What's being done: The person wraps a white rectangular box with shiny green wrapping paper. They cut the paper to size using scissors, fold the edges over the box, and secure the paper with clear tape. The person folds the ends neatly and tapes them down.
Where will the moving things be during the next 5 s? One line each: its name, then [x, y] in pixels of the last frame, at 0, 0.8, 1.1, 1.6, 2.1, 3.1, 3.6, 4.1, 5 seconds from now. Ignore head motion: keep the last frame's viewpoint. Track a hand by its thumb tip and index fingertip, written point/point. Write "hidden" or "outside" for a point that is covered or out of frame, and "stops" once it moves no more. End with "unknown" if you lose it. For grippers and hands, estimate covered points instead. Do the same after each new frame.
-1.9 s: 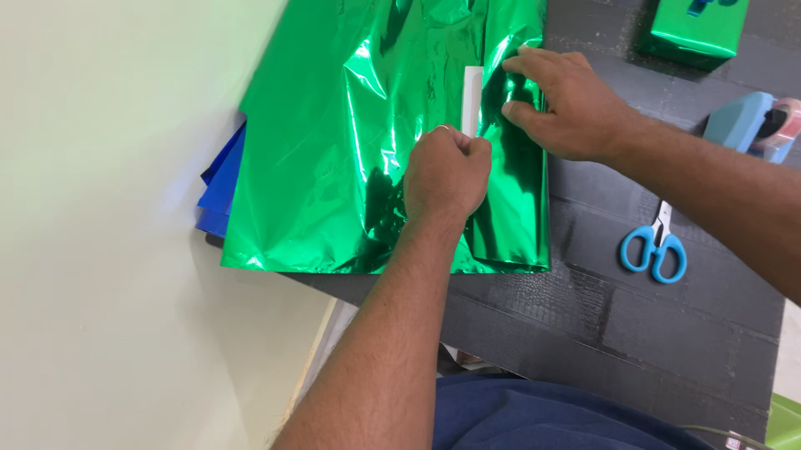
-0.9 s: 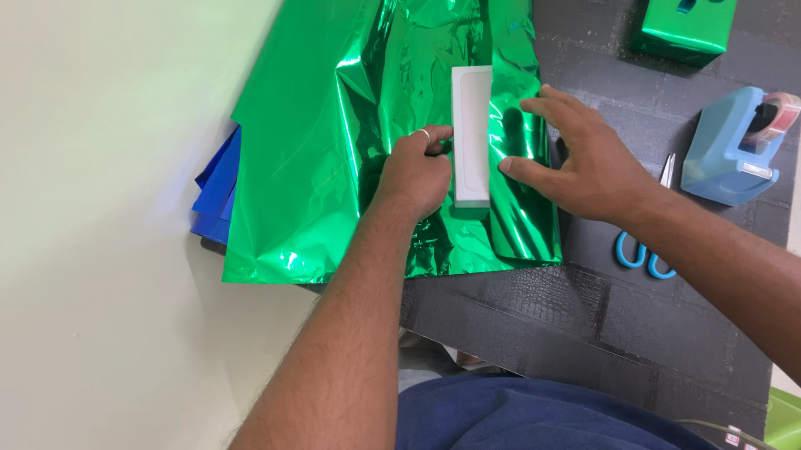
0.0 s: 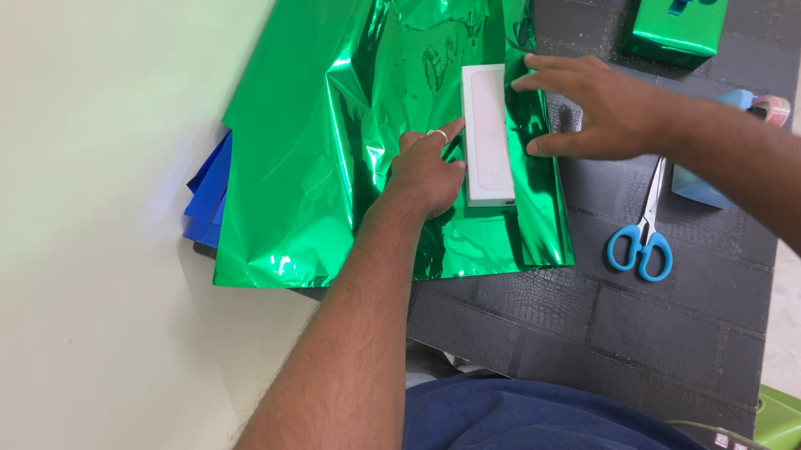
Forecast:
white rectangular phone box: [488, 135] [488, 135] [489, 133] [506, 132] [513, 130] [520, 137] [522, 143] [524, 143] [533, 145]
shiny green wrapping paper sheet: [382, 138] [380, 139] [381, 135] [398, 126] [398, 126] [402, 121] [404, 121] [403, 121] [417, 119]
left hand: [460, 167]/[459, 120] [465, 173]/[460, 115] [461, 183]/[459, 117] [454, 187]/[460, 112] [454, 188]/[461, 141] [467, 205]/[462, 143] [463, 203]/[462, 143] [462, 204]/[461, 143] [547, 163]/[470, 124]
right hand: [536, 154]/[522, 83] [533, 165]/[514, 66] [532, 163]/[512, 65] [501, 184]/[509, 116] [543, 155]/[524, 124] [543, 181]/[525, 147] [545, 192]/[527, 155] [552, 226]/[530, 160] [609, 160]/[642, 144]

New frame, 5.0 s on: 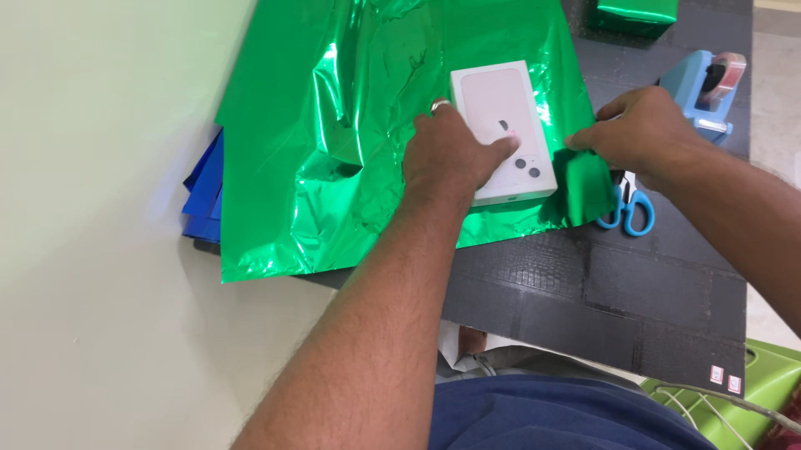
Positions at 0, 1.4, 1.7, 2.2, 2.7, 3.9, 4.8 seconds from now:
white rectangular phone box: [503, 131] [488, 153] [491, 156] [486, 153] [488, 161] [500, 146] [518, 157]
shiny green wrapping paper sheet: [394, 119] [363, 73] [366, 82] [362, 86] [381, 143] [399, 155] [399, 155]
blue-handled scissors: [627, 198] [627, 198] [627, 198] [627, 198] [627, 198] [630, 195] [560, 189]
left hand: [517, 147]/[443, 118] [493, 43]/[472, 31] [482, 49]/[470, 59] [478, 53]/[455, 56] [500, 116]/[476, 94] [474, 184]/[482, 156] [512, 179]/[497, 181]
right hand: [575, 141]/[604, 125] [488, 215]/[509, 133] [493, 213]/[512, 145] [510, 246]/[519, 182] [562, 239]/[539, 154] [617, 219]/[659, 218] [548, 210]/[570, 184]

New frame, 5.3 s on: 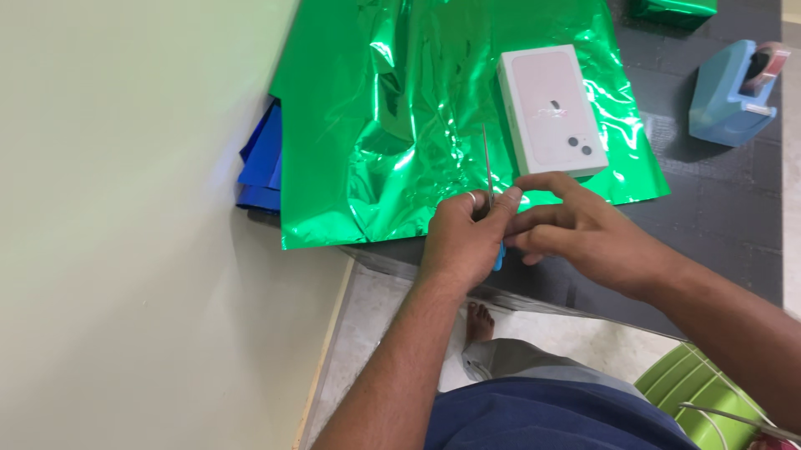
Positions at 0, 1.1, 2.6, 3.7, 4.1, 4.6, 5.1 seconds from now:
shiny green wrapping paper sheet: [451, 100] [446, 120] [440, 109] [446, 109] stops
blue-handled scissors: [492, 206] [511, 235] [484, 269] [461, 250] [463, 240] stops
left hand: [516, 192]/[510, 218] [426, 223]/[428, 236] [432, 213]/[436, 217] [430, 208]/[433, 216] [428, 207]/[433, 212] [439, 206]/[440, 213] [440, 206]/[441, 214]
right hand: [525, 238]/[514, 187] [506, 252]/[499, 234] [489, 276]/[469, 281] [460, 247]/[441, 266] [464, 236]/[446, 261] stops

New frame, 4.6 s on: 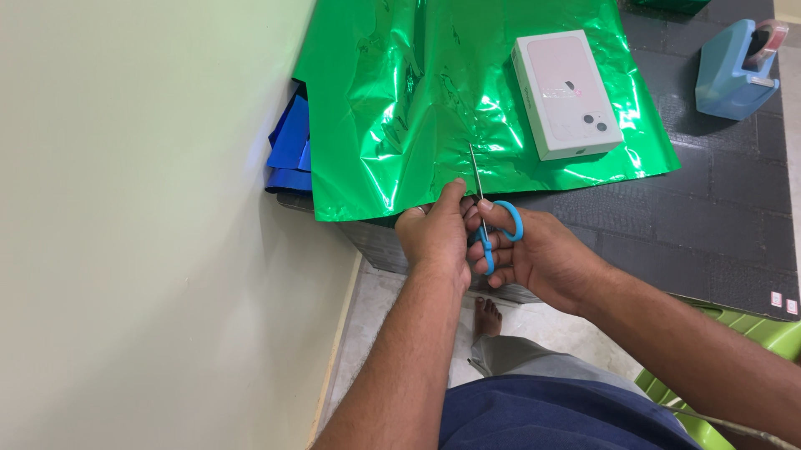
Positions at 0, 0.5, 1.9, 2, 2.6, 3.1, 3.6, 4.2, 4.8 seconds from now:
shiny green wrapping paper sheet: [471, 79] [473, 80] [484, 76] [486, 77] [489, 76] [490, 73] [491, 76] [490, 71] [491, 66]
blue-handled scissors: [483, 210] [483, 209] [487, 178] [489, 172] [488, 167] [489, 160] [490, 133] [486, 125] [485, 137]
left hand: [459, 181]/[459, 188] [460, 180]/[460, 189] [472, 173]/[475, 182] [473, 172]/[474, 179] [480, 171]/[479, 182] [486, 171]/[482, 180] [493, 171]/[482, 172] [495, 170]/[479, 168] [495, 171]/[475, 166]
right hand: [487, 204]/[469, 231] [488, 204]/[472, 228] [493, 169]/[486, 201] [494, 162]/[486, 194] [490, 168]/[476, 189] [492, 155]/[484, 184] [489, 126]/[474, 154] [485, 117]/[465, 144] [478, 130]/[466, 151]

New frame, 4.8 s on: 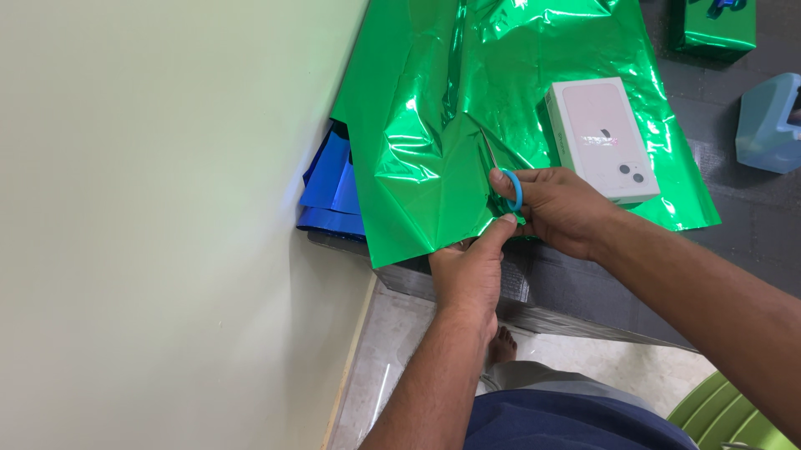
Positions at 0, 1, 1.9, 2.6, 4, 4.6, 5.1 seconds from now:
shiny green wrapping paper sheet: [511, 112] [502, 106] [502, 100] [512, 96] stops
blue-handled scissors: [501, 177] [561, 216] [513, 157] [514, 146] [511, 142] [507, 145] [511, 124]
left hand: [511, 217]/[490, 207] [458, 230]/[460, 231] [490, 217]/[493, 224] [492, 226]/[495, 234] [492, 228]/[495, 240] [493, 229]/[497, 243] [494, 231]/[496, 246]
right hand: [494, 173]/[481, 189] [552, 197]/[543, 230] [510, 150]/[486, 172] [503, 136]/[486, 161] [507, 137]/[488, 161] [501, 146]/[492, 161] [503, 118]/[486, 143]

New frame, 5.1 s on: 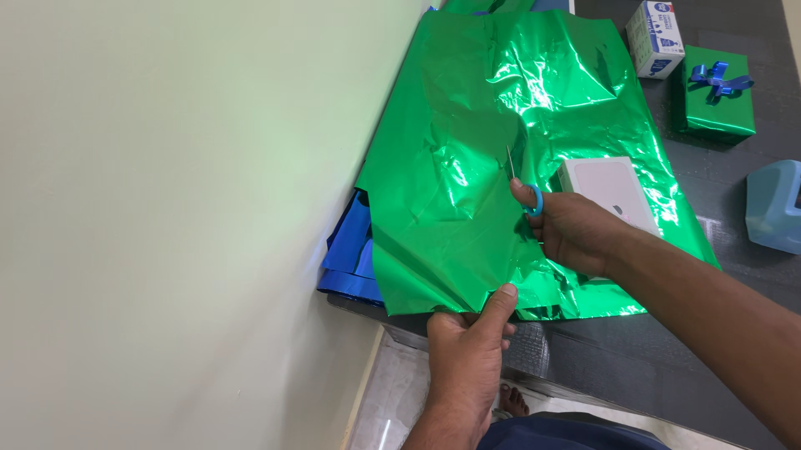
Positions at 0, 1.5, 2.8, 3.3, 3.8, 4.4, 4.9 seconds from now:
blue-handled scissors: [522, 188] [518, 165] [513, 159] [517, 160] [599, 197] [670, 218] [658, 227]
left hand: [510, 289]/[512, 303] [509, 291]/[510, 306] [508, 290]/[508, 299] [497, 291]/[499, 301] [512, 326]/[517, 343] [599, 312]/[547, 266] [585, 294]/[537, 255]
right hand: [515, 183]/[499, 202] [510, 160]/[500, 181] [507, 156]/[498, 170] [510, 136]/[506, 172] [611, 169]/[581, 202] [656, 217]/[680, 195] [644, 249]/[662, 211]

